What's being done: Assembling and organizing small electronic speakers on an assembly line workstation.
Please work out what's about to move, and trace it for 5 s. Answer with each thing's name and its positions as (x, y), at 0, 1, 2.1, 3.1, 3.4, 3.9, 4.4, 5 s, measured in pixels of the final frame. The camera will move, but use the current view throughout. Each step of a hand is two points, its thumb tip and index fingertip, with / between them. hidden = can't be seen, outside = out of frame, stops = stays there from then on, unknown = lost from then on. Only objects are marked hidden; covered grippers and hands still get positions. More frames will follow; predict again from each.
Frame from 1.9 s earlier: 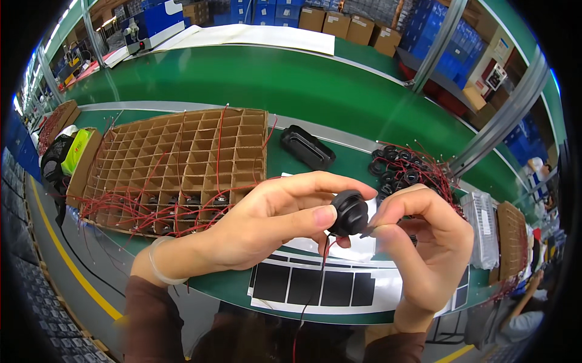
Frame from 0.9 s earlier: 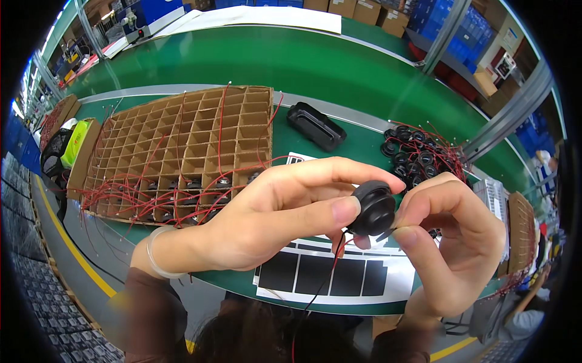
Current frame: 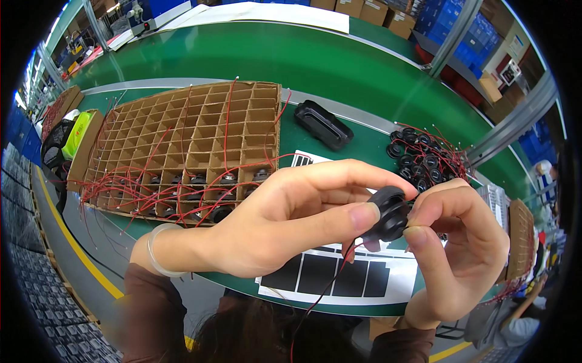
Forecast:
round black speaker with red wire: (387, 214) (384, 190) (373, 194) (376, 198) (381, 200) (368, 169) (374, 185) (378, 203)
thin black adhesive strip: (406, 227) (402, 218) (395, 213) (395, 214) (397, 221) hidden hidden hidden
left hand: (376, 213)/(395, 186) (368, 173)/(390, 170) (365, 171)/(387, 179) (371, 183)/(389, 184) (378, 186)/(393, 184) (362, 149)/(384, 156) (358, 208)/(379, 146) (356, 224)/(384, 165)
right hand: (411, 230)/(423, 217) (414, 228)/(423, 225) (417, 206)/(419, 195) (403, 213)/(410, 204) (408, 214)/(414, 205) (411, 198)/(389, 167) (401, 194)/(413, 139) (354, 232)/(410, 169)

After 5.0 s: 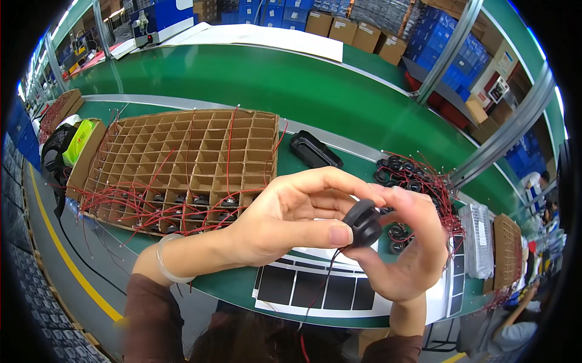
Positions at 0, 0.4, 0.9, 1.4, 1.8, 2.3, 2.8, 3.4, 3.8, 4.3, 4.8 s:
round black speaker with red wire: (363, 224) (365, 217) (205, 64) (127, 103) (109, 116) (120, 115) hidden hidden hidden hidden hidden
left hand: (346, 239)/(368, 194) (347, 254)/(367, 182) (219, 79)/(207, 49) (96, 103)/(86, 99) (114, 108)/(115, 107) (126, 113)/(120, 114) (126, 117)/(119, 117) (123, 121)/(120, 119) (122, 120)/(121, 119) (117, 120)/(120, 120) (135, 115)/(128, 115)
right hand: (344, 248)/(387, 198) (353, 235)/(375, 194) (373, 203)/(381, 174) (362, 199)/(362, 180) (352, 197)/(350, 183) (336, 203)/(335, 189) (338, 211)/(341, 198) (337, 220)/(337, 205) (355, 223)/(355, 209) (378, 227)/(377, 214) (384, 227)/(382, 215)

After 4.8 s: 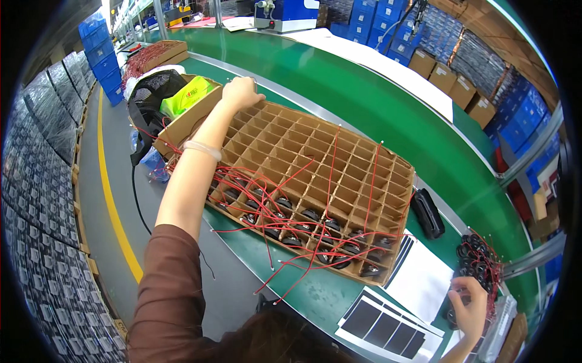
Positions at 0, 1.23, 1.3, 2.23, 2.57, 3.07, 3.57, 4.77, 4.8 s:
round black speaker with red wire: hidden hidden hidden hidden hidden hidden hidden (467, 327) (456, 334)
left hand: (258, 97)/(250, 93) (240, 82)/(235, 78) (241, 81)/(236, 77) (247, 96)/(241, 92) (246, 91)/(243, 89) (258, 75)/(252, 74) (462, 254)/(481, 239) (448, 319)/(449, 325) (454, 312)/(455, 327)

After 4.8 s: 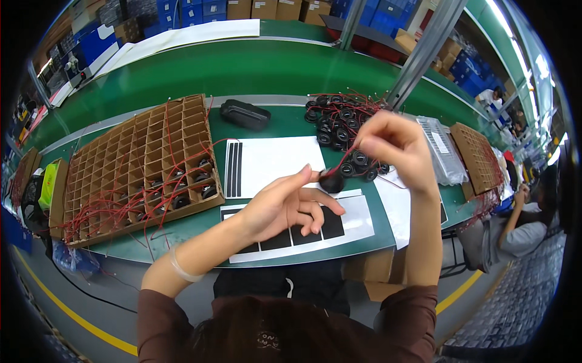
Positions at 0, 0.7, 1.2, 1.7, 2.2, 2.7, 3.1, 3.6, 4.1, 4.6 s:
round black speaker with red wire: (331, 181) (310, 229) (301, 270) (280, 219) (261, 209) (252, 209) (247, 208) (250, 207) (252, 205) (329, 242)
thin black adhesive strip: (240, 170) (240, 170) (240, 170) (240, 171) (245, 169) (239, 174) (237, 177) (250, 164) (318, 155) (352, 198)
left hand: (308, 165)/(340, 177) (307, 240)/(322, 216) (300, 282)/(304, 262) (277, 239)/(274, 213) (263, 219)/(251, 194) (253, 222)/(249, 191) (248, 220)/(243, 192) (253, 218)/(243, 194) (254, 218)/(245, 190) (317, 262)/(337, 230)
right hand: (366, 145)/(363, 142) (377, 262)/(371, 254) (275, 198)/(264, 181) (290, 196)/(282, 181) (249, 148)/(249, 145) (240, 147)/(244, 147) (240, 145)/(242, 148) (264, 143)/(265, 144) (360, 137)/(363, 134) (362, 191)/(370, 177)

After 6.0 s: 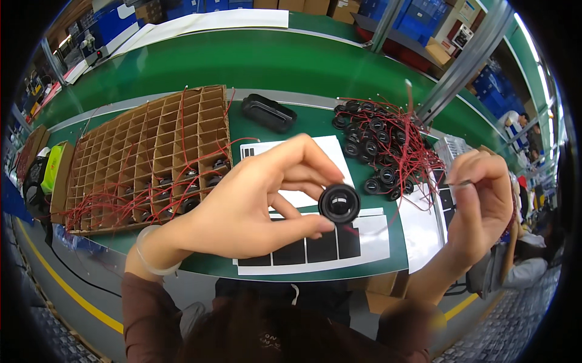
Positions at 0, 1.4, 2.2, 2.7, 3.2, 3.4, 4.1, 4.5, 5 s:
round black speaker with red wire: (339, 204) (338, 163) (332, 154) (337, 159) (336, 156) (330, 143) (334, 151) (335, 153) (336, 155)
thin black adhesive strip: (460, 184) (374, 177) (369, 182) (365, 171) (357, 172) (375, 180) (360, 170) stops
left hand: (327, 217)/(331, 184) (318, 188)/(326, 144) (315, 193)/(317, 140) (314, 198)/(317, 144) (317, 194)/(319, 142) (316, 181)/(312, 135) (318, 187)/(316, 139) stops
right hand: (451, 185)/(465, 171) (364, 197)/(379, 169) (368, 185)/(381, 166) (357, 177)/(374, 161) (352, 177)/(373, 162) (369, 182)/(384, 168) (357, 181)/(377, 163) stops

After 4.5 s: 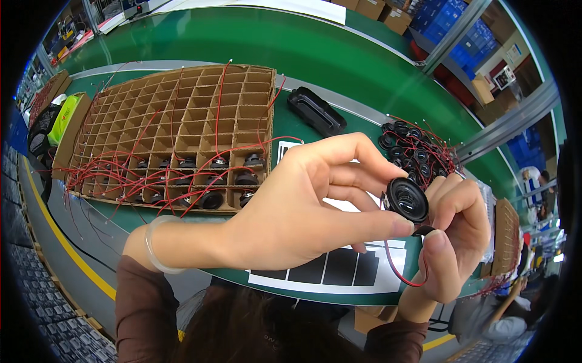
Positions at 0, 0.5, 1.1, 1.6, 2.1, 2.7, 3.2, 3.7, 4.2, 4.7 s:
round black speaker with red wire: (406, 201) (407, 203) (407, 200) (407, 197) (407, 197) (406, 198) (395, 192) (389, 172) (391, 165) (398, 176)
thin black adhesive strip: (424, 231) (425, 228) (426, 227) (432, 233) (427, 225) (429, 217) (422, 211) (419, 186) (411, 208) (414, 225)
right hand: (421, 237)/(439, 219) (418, 238)/(439, 220) (420, 233)/(441, 217) (426, 238)/(447, 223) (421, 230)/(441, 215) (409, 226)/(435, 208) (401, 233)/(422, 204) (398, 222)/(441, 169) (416, 230)/(428, 229) (423, 245)/(434, 236)

